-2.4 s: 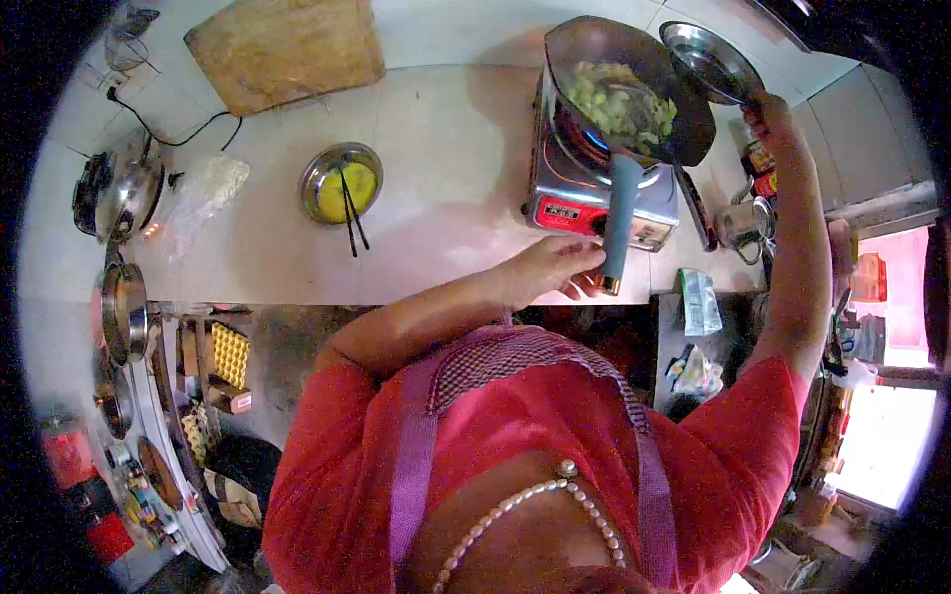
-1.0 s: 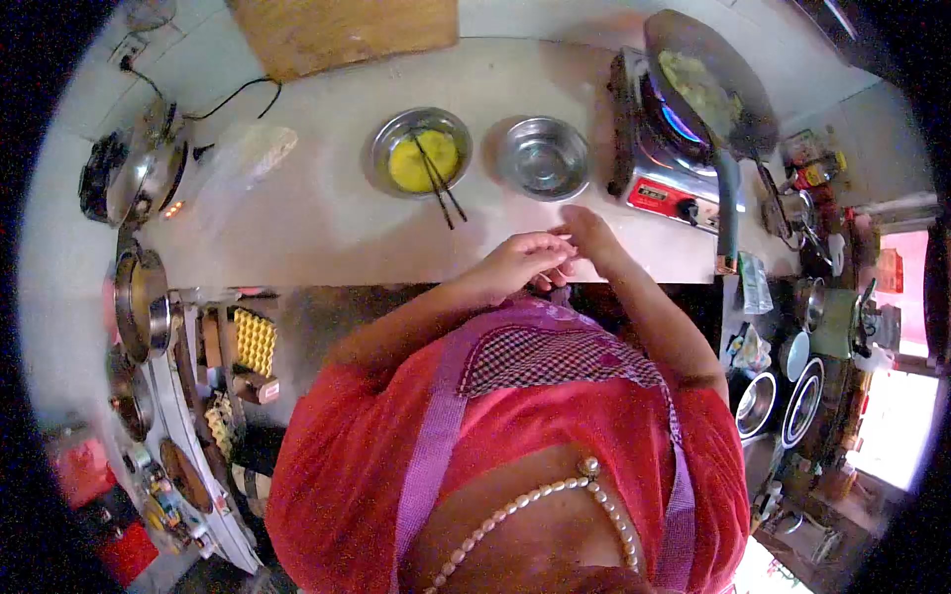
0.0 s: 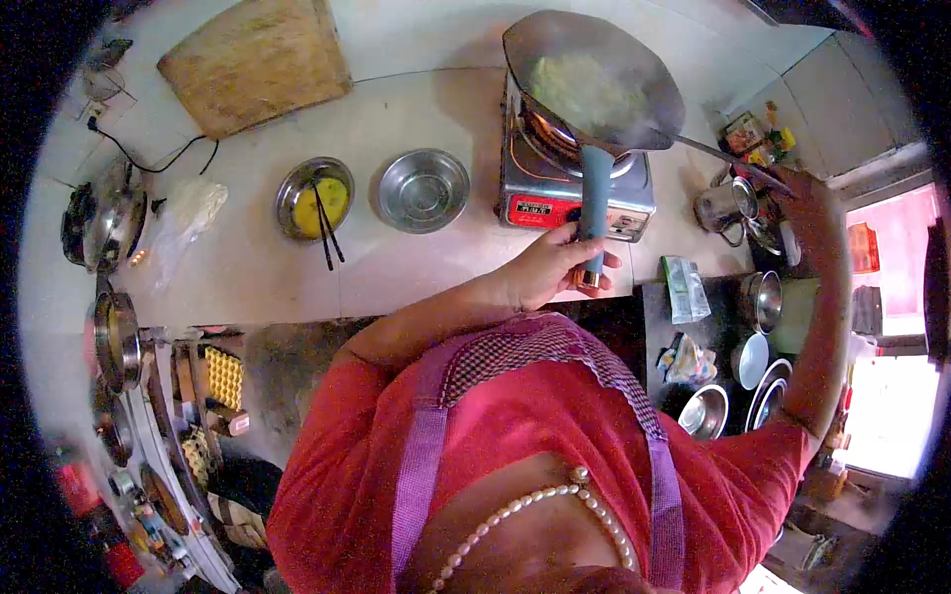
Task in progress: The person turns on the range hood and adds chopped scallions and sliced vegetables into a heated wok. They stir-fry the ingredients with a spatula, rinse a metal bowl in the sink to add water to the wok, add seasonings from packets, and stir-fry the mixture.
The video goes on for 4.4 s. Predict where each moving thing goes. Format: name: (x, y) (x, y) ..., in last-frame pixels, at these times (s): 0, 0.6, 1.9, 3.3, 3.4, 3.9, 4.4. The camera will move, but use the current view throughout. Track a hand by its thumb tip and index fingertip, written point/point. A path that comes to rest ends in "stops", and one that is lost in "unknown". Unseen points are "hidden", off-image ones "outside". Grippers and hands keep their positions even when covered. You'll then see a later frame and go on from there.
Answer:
long-handled metal spatula: (710, 150) (690, 123) (700, 146) (631, 144) (626, 153) (612, 163) (612, 163)
left hand: (597, 239)/(608, 238) (597, 242)/(608, 244) (589, 256)/(595, 266) (561, 268)/(578, 260) (555, 270)/(573, 261) (565, 242)/(589, 242) (584, 238)/(587, 240)
right hand: (778, 189)/(774, 168) (742, 172)/(737, 153) (788, 200)/(776, 165) (657, 222)/(658, 181) (642, 222)/(646, 181) (698, 279)/(701, 263) (857, 373)/(855, 361)

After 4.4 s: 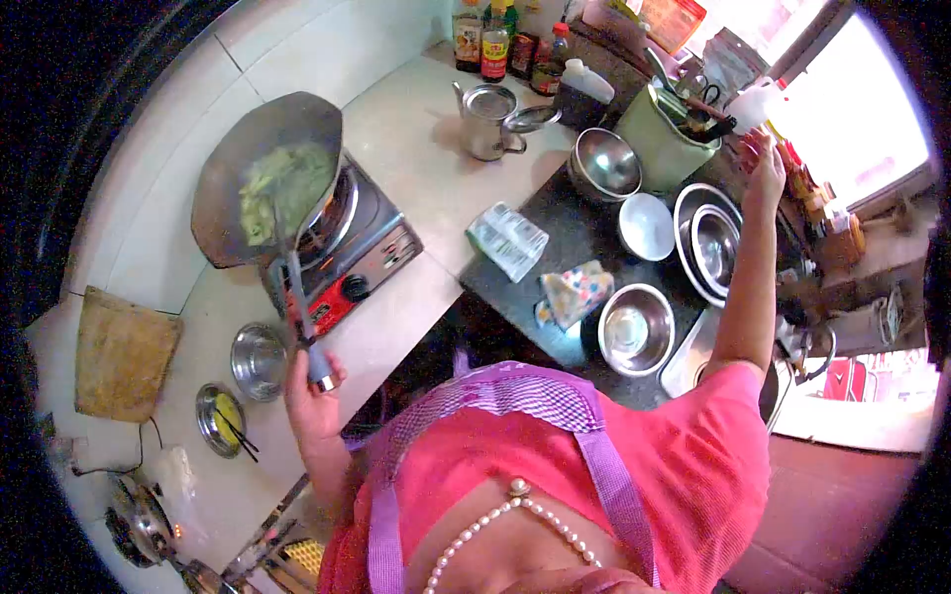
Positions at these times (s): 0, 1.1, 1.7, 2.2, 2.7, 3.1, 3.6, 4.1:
long-handled metal spatula: (288, 260) (281, 241) (203, 300) (192, 323) (205, 301) (222, 279) (261, 237) (278, 215)
large printed zip-top seasoning bag: (731, 62) (764, 38) (297, 71) (280, 114) (340, 24) (420, 23) (780, 43) (722, 71)
left hand: (296, 356)/(311, 346) (314, 288)/(268, 247) (229, 383)/(205, 384) (224, 406)/(203, 411) (233, 382)/(213, 386) (246, 358)/(229, 366) (276, 298)/(258, 306) (295, 269)/(276, 272)
right hand: (767, 138)/(753, 128) (792, 76)/(792, 67) (347, 58)/(346, 47) (313, 81)/(307, 73) (370, 42)/(364, 53) (471, 11)/(461, 12) (795, 78)/(796, 75) (725, 101)/(725, 94)

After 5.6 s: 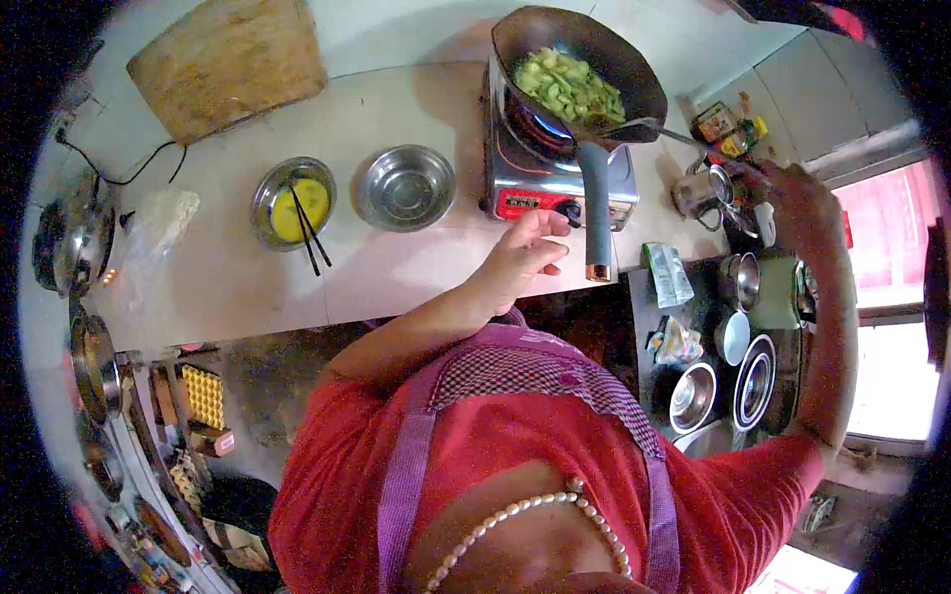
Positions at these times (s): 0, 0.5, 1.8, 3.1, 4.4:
long-handled metal spatula: (695, 143) (641, 108) (643, 102) (672, 94) (688, 100)
left hand: (561, 248)/(564, 224) (560, 246)/(562, 228) (597, 249)/(603, 232) stops
right hand: (773, 189)/(763, 164) (687, 138)/(671, 111) (706, 154)/(694, 148) (726, 144)/(717, 119) (766, 154)/(747, 127)

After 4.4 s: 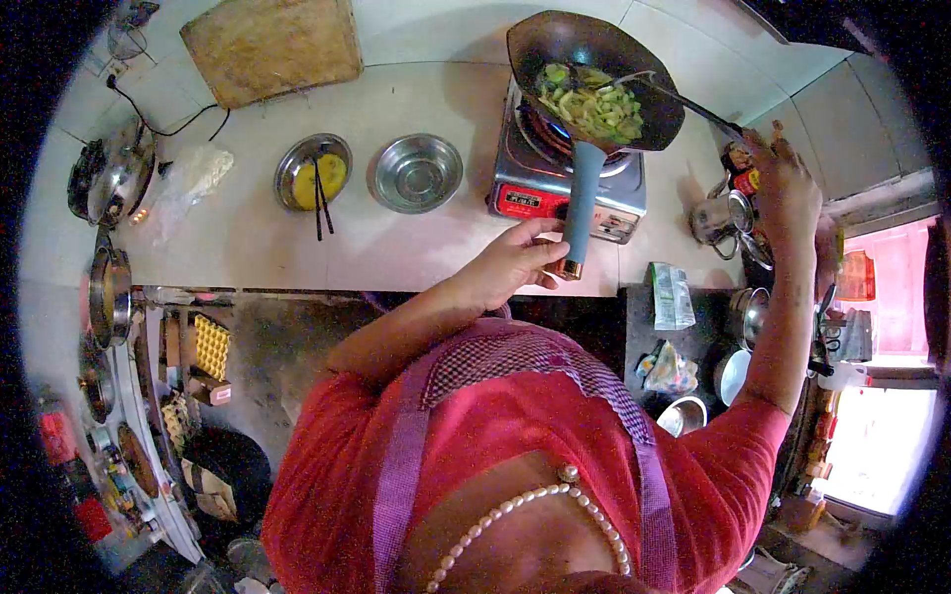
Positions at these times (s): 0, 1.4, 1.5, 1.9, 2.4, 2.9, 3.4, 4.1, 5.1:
empty shallow steel bowl: (416, 172) (416, 172) (416, 172) (416, 172) (416, 172) (416, 172) (413, 174) (399, 181) (409, 178)
long-handled metal spatula: (689, 104) (676, 131) (683, 126) (644, 131) (606, 160) (606, 160) (606, 160) (606, 160) (622, 139)
left hand: (565, 247)/(574, 229) (555, 250)/(568, 242) (555, 250)/(567, 243) (551, 253)/(567, 255) (492, 259)/(506, 253) (409, 234)/(405, 235) (404, 203)/(400, 198) (397, 207)/(393, 204) (515, 229)/(528, 234)
right hand: (768, 162)/(748, 131) (757, 194)/(748, 170) (757, 192)/(749, 166) (678, 200)/(669, 162) (644, 226)/(652, 201) (498, 269)/(498, 252) (487, 278)/(488, 252) (495, 279)/(495, 254) (644, 204)/(644, 175)

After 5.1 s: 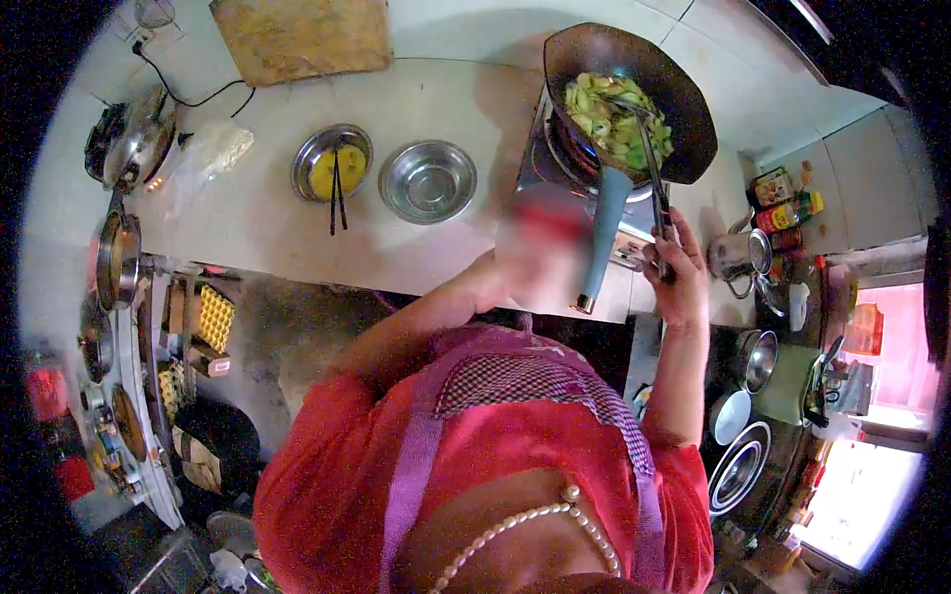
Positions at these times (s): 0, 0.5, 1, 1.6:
long-handled metal spatula: (652, 171) (688, 137) (742, 178) (727, 143)
left hand: (531, 249)/(544, 254) (603, 255)/(616, 259) (593, 257)/(609, 265) (587, 265)/(603, 271)
right hand: (666, 243)/(669, 210) (744, 231)/(745, 203) (800, 256)/(800, 233) (757, 206)/(761, 195)

